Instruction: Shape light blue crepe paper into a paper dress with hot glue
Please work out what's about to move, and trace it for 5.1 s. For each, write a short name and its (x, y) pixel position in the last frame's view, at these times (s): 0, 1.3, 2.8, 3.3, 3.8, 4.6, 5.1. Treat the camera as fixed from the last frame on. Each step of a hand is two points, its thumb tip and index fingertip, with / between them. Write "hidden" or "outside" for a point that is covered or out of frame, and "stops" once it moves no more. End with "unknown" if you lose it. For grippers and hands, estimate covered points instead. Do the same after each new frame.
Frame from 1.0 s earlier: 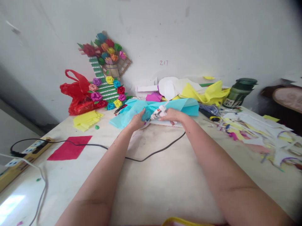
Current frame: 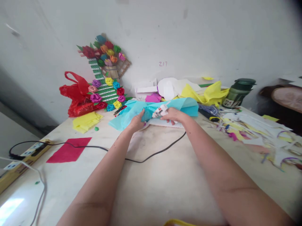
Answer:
white hot glue gun: (160, 112) (158, 114) (181, 113) (207, 134) (202, 135) stops
left hand: (145, 123)/(144, 109) (145, 123)/(144, 109) (145, 122)/(145, 109) (145, 122)/(145, 109) (145, 121)/(147, 110) (145, 122)/(147, 111) (148, 124)/(150, 115)
right hand: (161, 119)/(164, 120) (159, 122)/(165, 122) (178, 122)/(183, 123) (206, 138)/(209, 136) (178, 123)/(177, 115) (156, 114)/(149, 110) (157, 116)/(152, 114)

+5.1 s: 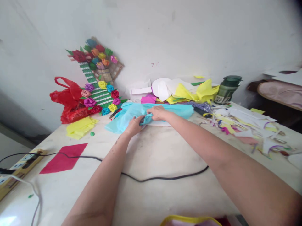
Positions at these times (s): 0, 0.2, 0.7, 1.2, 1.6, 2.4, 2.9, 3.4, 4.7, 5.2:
left hand: (145, 125)/(147, 116) (144, 125)/(147, 118) (142, 127)/(150, 124) (143, 129)/(150, 127) (145, 121)/(149, 118) (146, 124)/(147, 114) (145, 125)/(142, 114) (144, 129)/(136, 113) (129, 122)/(116, 114) (118, 122)/(111, 124)
right hand: (153, 117)/(148, 115) (154, 117)/(148, 117) (159, 120)/(154, 123) (160, 123)/(152, 123) (161, 124)/(155, 125) (152, 119)/(147, 116) (146, 127)/(146, 119) (146, 129)/(145, 122) (146, 127)/(145, 125) (149, 131)/(151, 131)

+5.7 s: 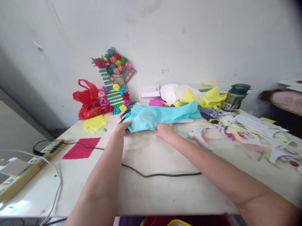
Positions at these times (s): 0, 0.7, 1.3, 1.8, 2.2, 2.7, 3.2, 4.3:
left hand: (133, 121)/(128, 123) (127, 123)/(122, 125) (145, 131)/(141, 128) (145, 132)/(143, 132) (143, 132)/(143, 132) (142, 134)/(143, 134) (142, 134)/(143, 135) (150, 135)/(153, 127)
right hand: (158, 131)/(159, 131) (161, 126)/(159, 123) (154, 131)/(152, 130) (155, 127)/(151, 126) (153, 129)/(150, 129) (151, 132)/(149, 132) (156, 129)/(152, 129) (156, 132)/(153, 130)

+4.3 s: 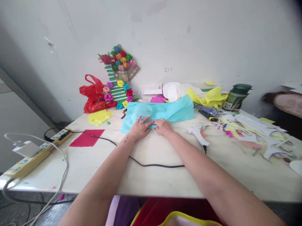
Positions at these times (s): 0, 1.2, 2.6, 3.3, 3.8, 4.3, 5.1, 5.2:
left hand: (150, 129)/(154, 122) (144, 127)/(140, 124) (152, 131)/(155, 124) (148, 132)/(152, 122) (147, 130)/(149, 120) (139, 123)/(132, 117) (147, 129)/(141, 114) (148, 130)/(145, 116)
right hand: (157, 127)/(154, 125) (150, 129)/(149, 123) (153, 125)/(154, 120) (153, 126)/(153, 121) (154, 126)/(153, 122) (155, 125)/(156, 119) (154, 129)/(151, 120) (153, 130)/(150, 121)

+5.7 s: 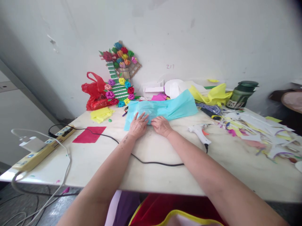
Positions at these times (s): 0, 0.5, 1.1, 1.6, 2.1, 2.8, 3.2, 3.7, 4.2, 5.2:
white hot glue gun: (199, 131) (199, 131) (199, 131) (199, 131) (195, 127) (179, 112) (163, 104) (158, 109) stops
left hand: (145, 125)/(150, 122) (147, 125)/(150, 121) (152, 127)/(152, 123) (180, 125)/(177, 122) (189, 128)/(188, 123) (162, 115)/(161, 107) (150, 126)/(152, 119) (149, 118)/(149, 120) (144, 118)/(143, 120) (145, 122)/(145, 118)
right hand: (153, 125)/(151, 125) (152, 124)/(151, 125) (154, 120)/(153, 120) (174, 109)/(175, 112) (192, 111)/(192, 114) (181, 119)/(182, 117) (159, 110)/(160, 111) (156, 114)/(155, 114) stops

